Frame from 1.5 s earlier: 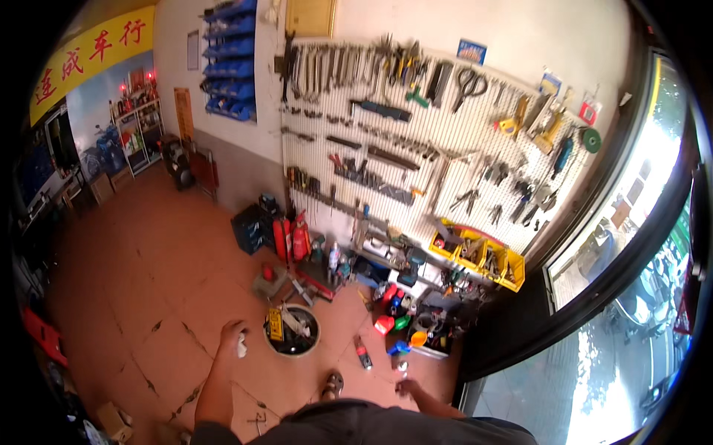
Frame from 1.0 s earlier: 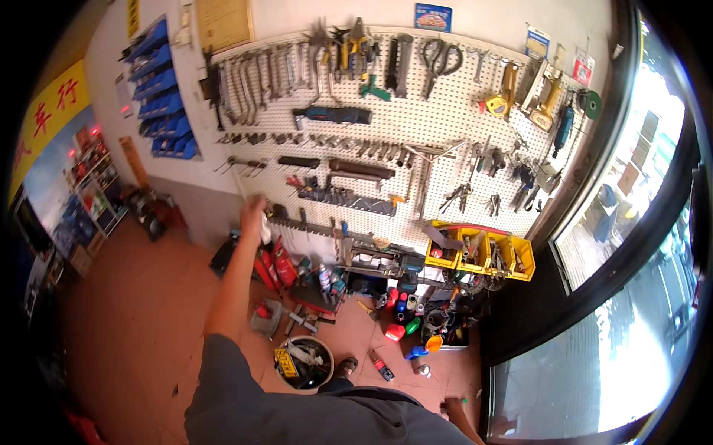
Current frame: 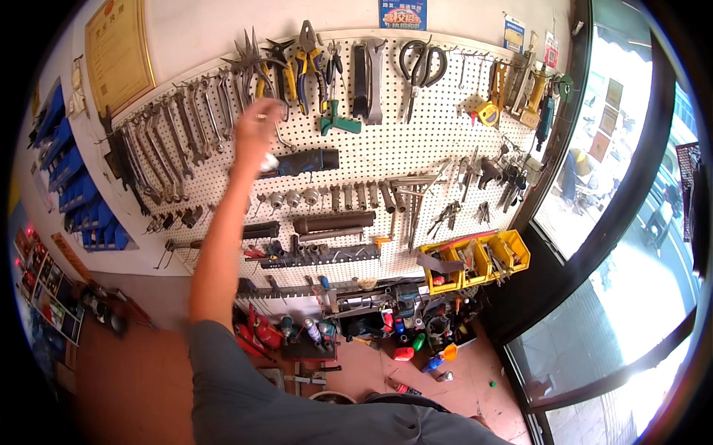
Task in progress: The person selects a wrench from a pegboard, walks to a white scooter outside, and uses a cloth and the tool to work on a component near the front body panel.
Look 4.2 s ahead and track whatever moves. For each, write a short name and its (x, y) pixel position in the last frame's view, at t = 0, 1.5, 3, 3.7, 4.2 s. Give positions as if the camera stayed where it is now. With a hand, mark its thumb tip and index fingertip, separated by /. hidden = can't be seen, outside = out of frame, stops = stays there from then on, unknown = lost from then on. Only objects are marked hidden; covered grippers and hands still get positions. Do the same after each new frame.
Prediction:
white cloth: (269, 162) (394, 156) (380, 178) (395, 174) (398, 164)
large flat silver wrench: (375, 80) (385, 72) (391, 76) (387, 75) (383, 74)
metal utility knife with dark blade: hidden (370, 74) (514, 119) (531, 324) (534, 392)
left hand: (282, 110)/(281, 105) (399, 108)/(402, 114) (393, 118)/(400, 129) (397, 121)/(405, 130) (396, 115)/(401, 121)
right hand: (461, 419)/(459, 419) (451, 173)/(446, 174) (513, 134)/(507, 142) (532, 325)/(528, 328) (532, 392)/(530, 395)

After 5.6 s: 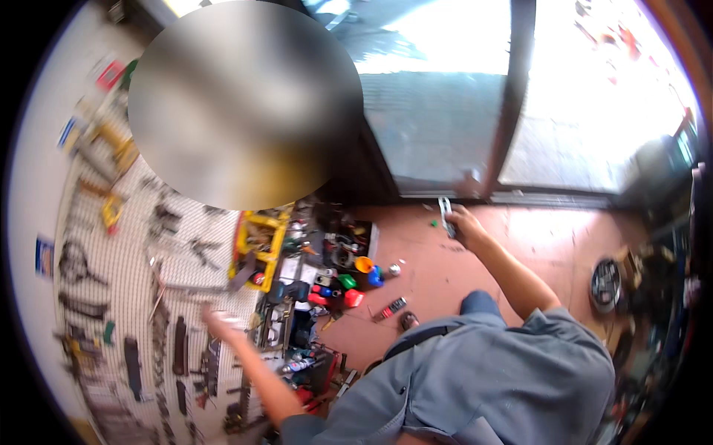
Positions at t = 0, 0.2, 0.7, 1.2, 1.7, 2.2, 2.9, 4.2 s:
white cloth: (228, 322) (423, 287) (563, 157) (571, 131) (561, 74) (515, 37) (431, 18) (315, 1)
metal utility knife with dark blade: (447, 216) (499, 214) (576, 156) (577, 116) (561, 71) (507, 31) (427, 12) (311, 0)
left hand: (207, 305)/(210, 300) (425, 258)/(425, 255) (576, 160)/(574, 153) (576, 114)/(575, 120) (555, 62)/(558, 67) (500, 23)/(503, 29) (424, 10)/(425, 14) outside/(309, 2)
right hand: (445, 214)/(444, 208) (501, 206)/(497, 201) (581, 159)/(576, 155) (584, 118)/(580, 118) (562, 68)/(561, 70) (507, 27)/(507, 31) (428, 8)/(426, 11) outside/(311, 2)

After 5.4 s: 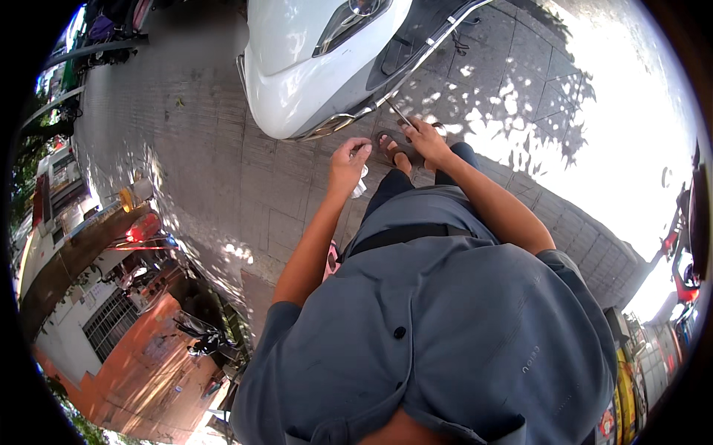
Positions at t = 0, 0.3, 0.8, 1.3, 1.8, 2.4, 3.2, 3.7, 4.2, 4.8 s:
white cloth: (360, 184) (340, 170) (350, 153) (337, 157) (331, 158) (333, 159) (331, 154) (321, 156) (325, 151) (325, 134)
metal utility knife with dark blade: (403, 118) (397, 133) (382, 117) (382, 115) (377, 119) (377, 119) (379, 117) (364, 124) (380, 118) (368, 126)
left hand: (368, 148)/(366, 143) (357, 138)/(356, 134) (386, 134)/(386, 120) (377, 142)/(379, 118) (373, 149)/(376, 124) (375, 150)/(377, 124) (371, 146)/(375, 124) (357, 148)/(362, 130) (359, 141)/(361, 137) (358, 119)/(354, 123)
right hand: (406, 126)/(403, 125) (397, 125)/(398, 126) (390, 116)/(384, 120) (387, 114)/(389, 122) (382, 118)/(385, 126) (383, 118)/(386, 126) (381, 119)/(384, 128) (367, 123)/(371, 130) (383, 118)/(387, 127) (373, 127)/(370, 133)

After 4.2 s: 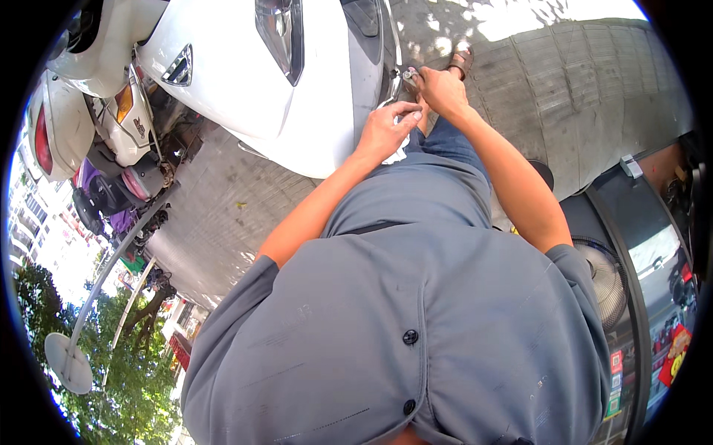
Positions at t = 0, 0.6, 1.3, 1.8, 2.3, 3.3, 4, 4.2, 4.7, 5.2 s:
white cloth: (397, 152) (382, 138) (346, 139) (330, 129) stops
metal utility knife with dark blade: (412, 78) (410, 94) (354, 107) (342, 103) stops
small black rubber strap: (397, 73) (397, 73) (397, 76) (400, 74) (396, 67) (396, 79) (390, 78) (396, 77) (416, 72) (434, 90)
left hand: (418, 117)/(415, 110) (397, 98)/(397, 104) (352, 92)/(353, 94) (349, 89)/(342, 97) (351, 90)/(339, 100) (348, 90)/(339, 98) (345, 92)/(338, 98) (347, 92)/(337, 99) (350, 91)/(340, 98) (350, 89)/(342, 96)
right hand: (415, 75)/(426, 79) (415, 91)/(418, 99) (397, 74)/(409, 80) (401, 72)/(409, 65) (394, 72)/(390, 67) (400, 75)/(388, 77) (390, 78)/(383, 72) (398, 77)/(398, 72) (432, 66)/(434, 60) (434, 76)/(436, 78)

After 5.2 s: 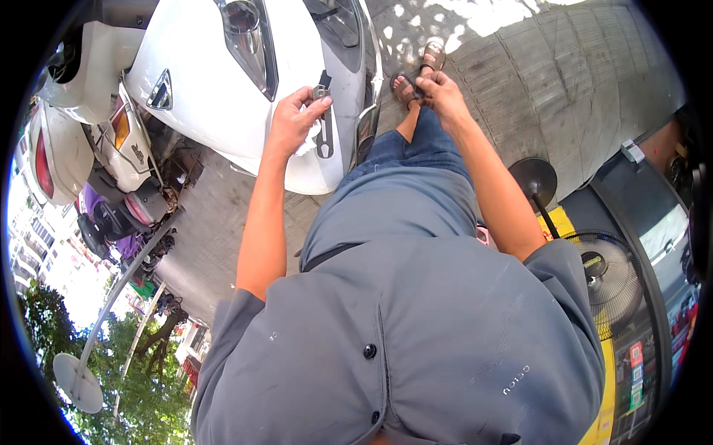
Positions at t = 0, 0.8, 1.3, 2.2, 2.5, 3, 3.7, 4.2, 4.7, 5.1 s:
white cloth: (309, 140) (344, 195) (401, 253) (266, 279) (246, 266) (213, 220) (198, 180) (181, 164) stops
metal utility knife with dark blade: (323, 115) (352, 157) (412, 236) (255, 265) (263, 236) (254, 169) (243, 167) (239, 164) stops
small black rubber strap: (420, 93) (444, 151) hidden hidden hidden hidden hidden hidden hidden hidden
left hand: (330, 100)/(324, 107) (356, 157)/(357, 157) (407, 232)/(412, 227) (252, 269)/(254, 265) (231, 254)/(233, 249) (200, 201)/(207, 195) (207, 166)/(214, 166) (192, 155)/(196, 157) stops
right hand: (418, 79)/(421, 81) (449, 143)/(447, 137) (416, 234)/(409, 221) (258, 269)/(258, 263) (256, 235)/(258, 229) (248, 166)/(252, 164) (240, 159)/(247, 157) (239, 155)/(241, 156) (241, 153)/(247, 156) (241, 148)/(240, 150)

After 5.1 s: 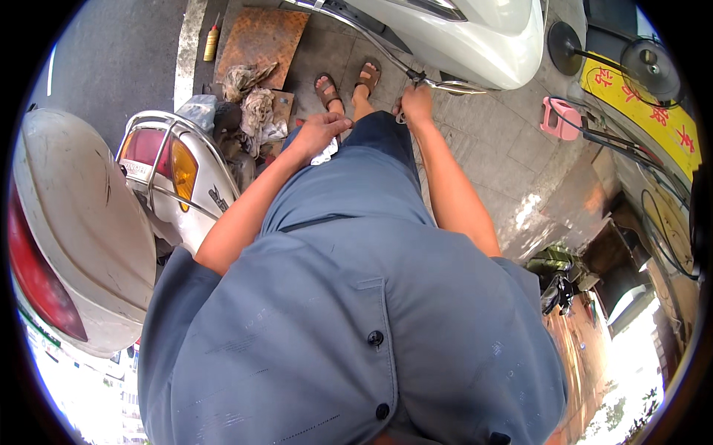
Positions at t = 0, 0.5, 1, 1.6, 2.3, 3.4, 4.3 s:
white cloth: (325, 152) (331, 151) (324, 153) (307, 162) (311, 161) (315, 161) (310, 143)
metal utility knife with dark blade: (407, 105) (405, 106) (402, 102) (386, 94) (410, 100) (402, 95) (328, 102)
left hand: (350, 123)/(353, 129) (353, 121)/(356, 125) (346, 122)/(349, 127) (329, 129)/(332, 134) (329, 130)/(334, 134) (331, 129)/(336, 133) (320, 103)/(329, 111)
right hand: (408, 88)/(405, 93) (407, 92)/(408, 96) (403, 86)/(406, 90) (382, 82)/(385, 85) (410, 89)/(412, 94) (395, 86)/(397, 91) (329, 109)/(336, 102)

